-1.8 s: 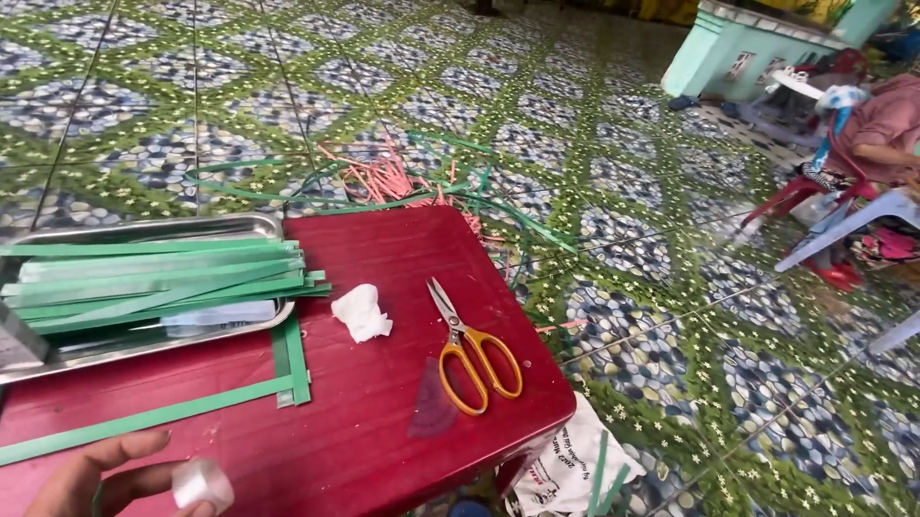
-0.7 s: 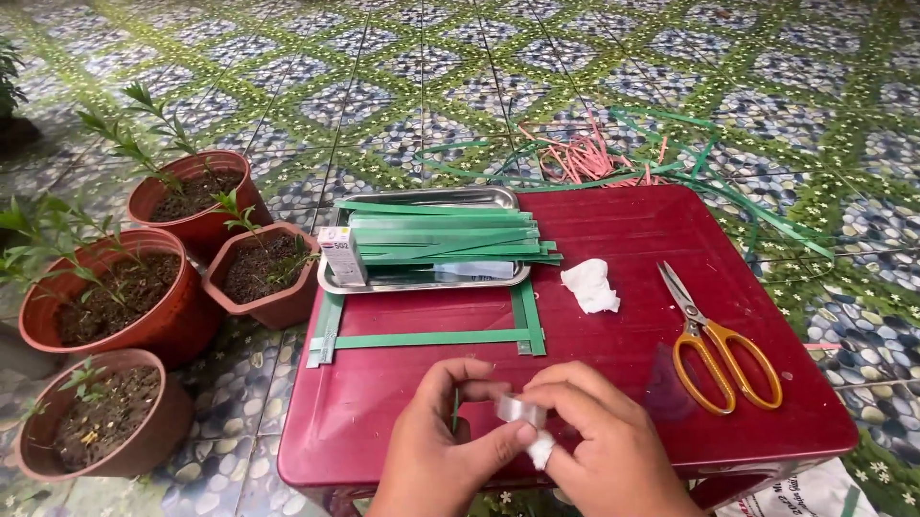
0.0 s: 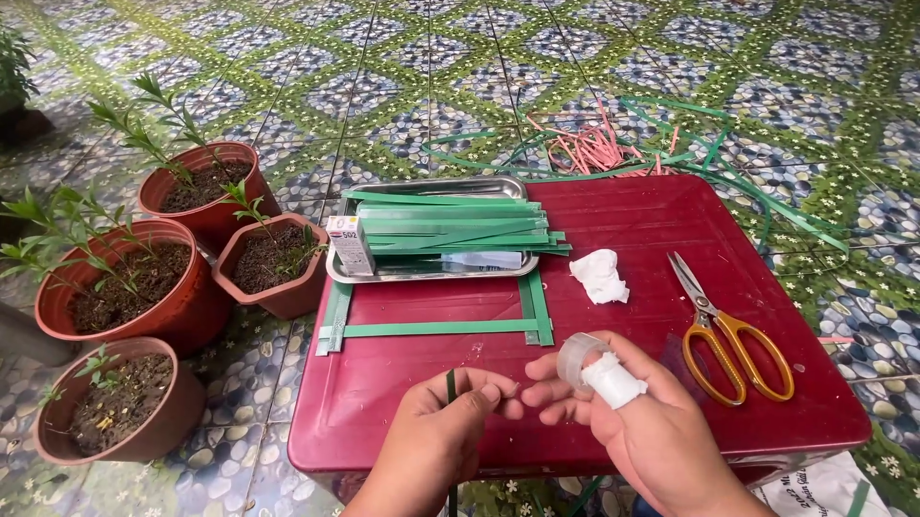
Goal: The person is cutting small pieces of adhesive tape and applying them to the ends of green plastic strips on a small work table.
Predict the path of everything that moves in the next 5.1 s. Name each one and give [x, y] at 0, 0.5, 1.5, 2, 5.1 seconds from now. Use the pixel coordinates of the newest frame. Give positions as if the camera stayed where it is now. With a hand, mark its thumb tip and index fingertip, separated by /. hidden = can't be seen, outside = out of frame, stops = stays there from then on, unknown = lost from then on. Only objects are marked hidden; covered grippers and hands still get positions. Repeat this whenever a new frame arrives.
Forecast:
green plastic strip: [453, 445] [456, 395] [448, 400] [449, 404] hidden
left hand: [495, 385]/[512, 391] [497, 394]/[517, 401] [506, 395]/[506, 389] [513, 396]/[506, 387] unknown
right hand: [583, 360]/[554, 360] [584, 362]/[552, 362] [587, 360]/[559, 358] [588, 374]/[570, 343] unknown

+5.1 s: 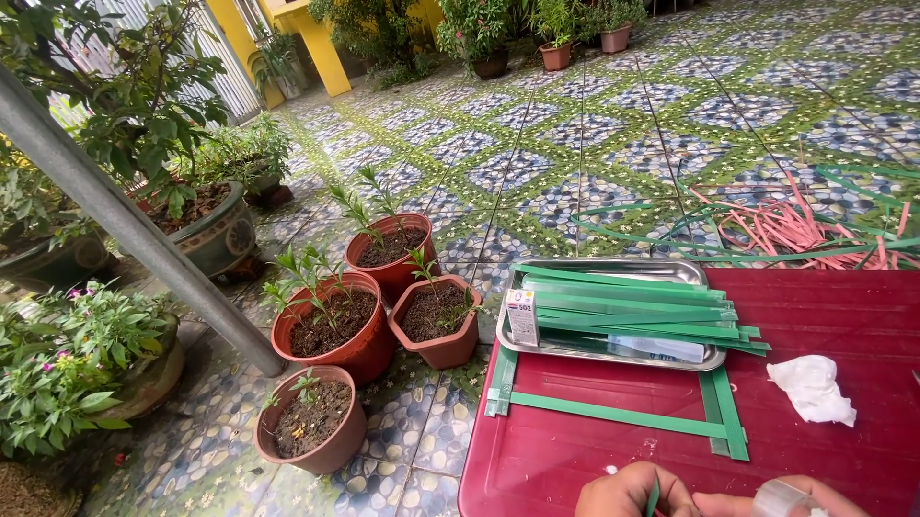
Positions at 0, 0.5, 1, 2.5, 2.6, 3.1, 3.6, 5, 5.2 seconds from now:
clear adhesive tape roll: hidden hidden [801, 475] [783, 502] [784, 502] [789, 496] [793, 497] [766, 516] [768, 516]
green plastic strip: hidden [648, 503] [666, 507] [630, 501] [630, 503] outside outside outside outside

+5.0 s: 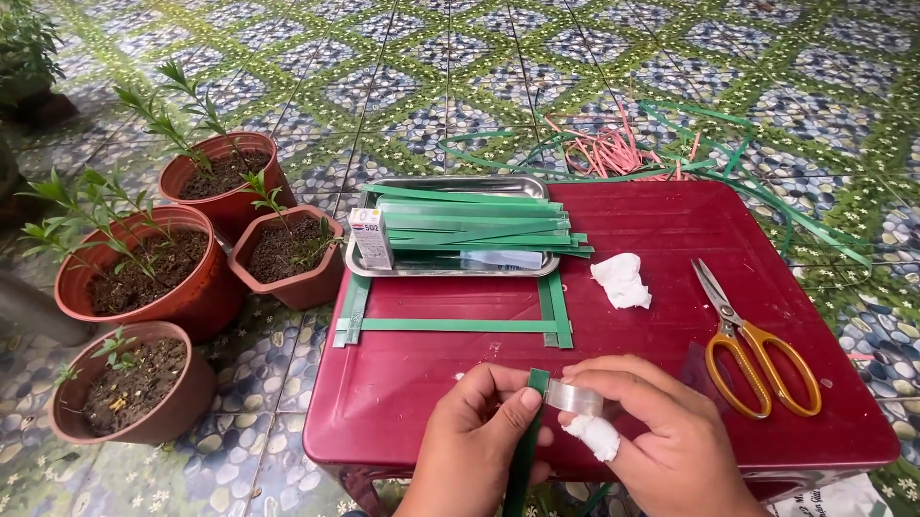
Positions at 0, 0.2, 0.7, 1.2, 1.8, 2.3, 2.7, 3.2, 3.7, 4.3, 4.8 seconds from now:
clear adhesive tape roll: [575, 398] [577, 398] [578, 397] [578, 398] [576, 400] [576, 402] [572, 403] [568, 406] [563, 407] [557, 411] [562, 403]
green plastic strip: [522, 460] [525, 464] [527, 466] [527, 468] [527, 469] [525, 469] [522, 471] [522, 471] [530, 387] [522, 386] [535, 399]
left hand: [536, 390]/[536, 392] [536, 392]/[540, 395] [540, 394]/[545, 395] [541, 395]/[544, 397] [540, 394]/[546, 398] [540, 393]/[543, 398] [539, 394]/[542, 404] [535, 396]/[536, 411] [532, 389]/[534, 420] [528, 386]/[528, 419] [544, 415]/[540, 385]
right hand: [572, 413]/[568, 386] [577, 409]/[568, 382] [588, 407]/[575, 376] [600, 408]/[575, 378] [622, 412]/[576, 378] [617, 411]/[574, 380] [608, 412]/[570, 384] [594, 410]/[565, 387] [589, 417]/[561, 387] [556, 428]/[557, 391] [569, 420]/[567, 385]

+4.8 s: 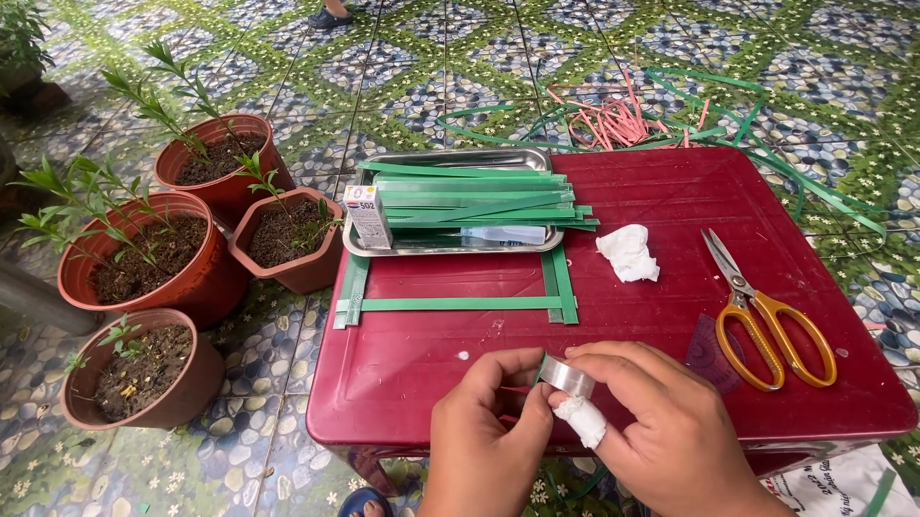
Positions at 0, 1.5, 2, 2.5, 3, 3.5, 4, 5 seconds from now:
left hand: [548, 390]/[544, 360] [539, 380]/[547, 371] [539, 379]/[548, 370] [532, 377]/[545, 375] [522, 369]/[536, 397] [548, 394]/[552, 365] [539, 381]/[556, 370] [544, 383]/[554, 372]
right hand: [574, 395]/[572, 359] [600, 388]/[579, 368] [600, 388]/[579, 367] [586, 392]/[571, 370] [579, 404]/[562, 377] [586, 392]/[575, 369] [591, 400]/[582, 376] [606, 405]/[587, 375]

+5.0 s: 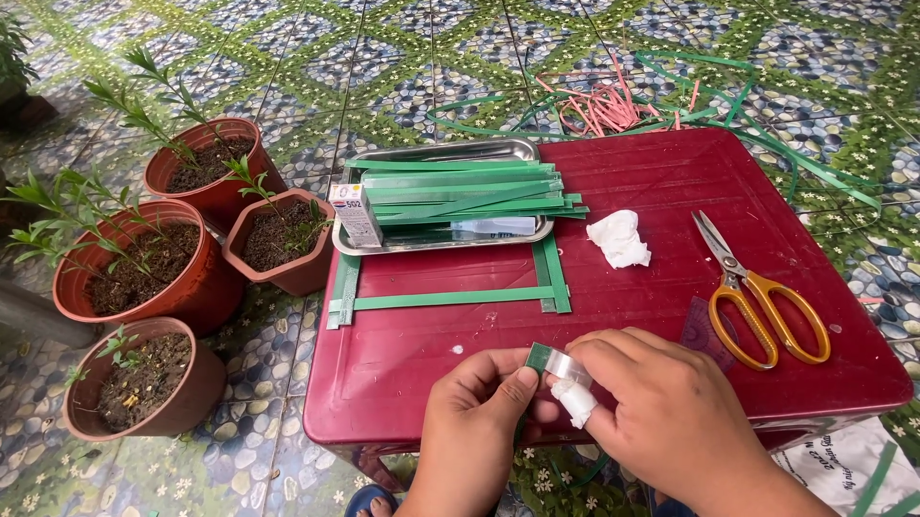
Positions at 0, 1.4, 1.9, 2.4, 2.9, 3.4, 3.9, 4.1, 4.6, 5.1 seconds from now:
green plastic strip: [535, 362] [529, 362] [534, 358] [535, 359] [536, 364] [530, 376] [524, 389] [521, 389] [533, 371] [534, 358]
left hand: [532, 372]/[543, 360] [528, 372]/[545, 354] [527, 369]/[547, 360] [528, 370]/[549, 359] [527, 371]/[549, 364] [523, 359]/[531, 383] [542, 385]/[539, 338] [541, 390]/[538, 328] [537, 381]/[544, 346] [534, 376]/[550, 357]
right hand: [595, 390]/[575, 362] [566, 380]/[558, 351] [579, 383]/[574, 366] [584, 384]/[581, 368] [595, 389]/[583, 370] [575, 396]/[566, 383] [574, 386]/[580, 381] [574, 388]/[580, 379] [566, 394]/[556, 354] [578, 390]/[573, 375]

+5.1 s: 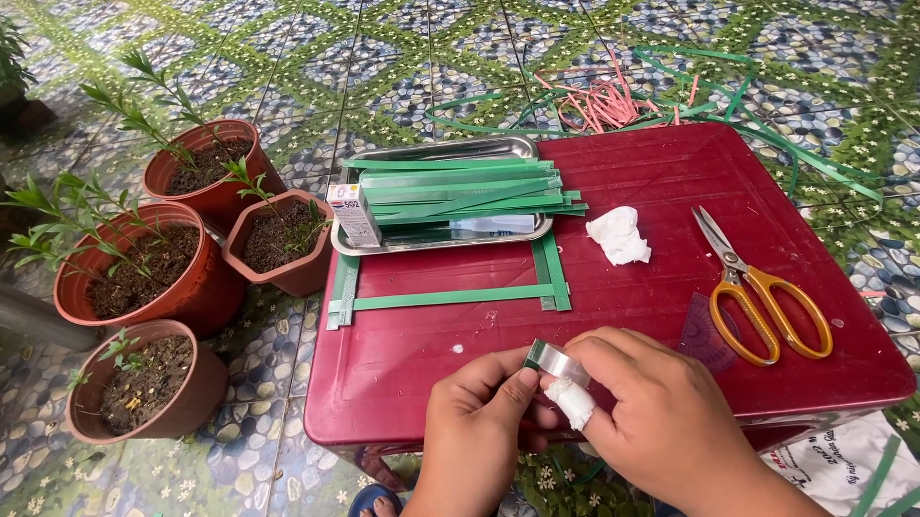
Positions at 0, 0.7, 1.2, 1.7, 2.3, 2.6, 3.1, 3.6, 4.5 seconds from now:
clear adhesive tape roll: [565, 366] [572, 364] [574, 364] [564, 372] [529, 383] [501, 379] [497, 382] [498, 393] [507, 398]
green plastic strip: [533, 356] [536, 357] [536, 361] [533, 360] [487, 359] [476, 346] [337, 414] [344, 404] [356, 404]
yellow-handled scissors: [749, 283] [749, 283] [749, 283] [749, 283] [749, 283] [745, 281] [745, 285] [678, 346] [612, 379]
left hand: [533, 374]/[549, 355] [532, 373]/[548, 355] [534, 374]/[549, 359] [531, 371]/[542, 382] [509, 360]/[493, 372] [510, 359]/[465, 368] [524, 407]/[472, 373] [523, 422]/[468, 385] [532, 429]/[471, 393]
right hand: [577, 388]/[572, 372] [594, 389]/[594, 380] [584, 385]/[596, 381] [579, 391]/[590, 389] [559, 423]/[561, 343] [758, 297]/[773, 284] [749, 310]/[785, 318] [702, 399]/[694, 356] [676, 395]/[647, 363]

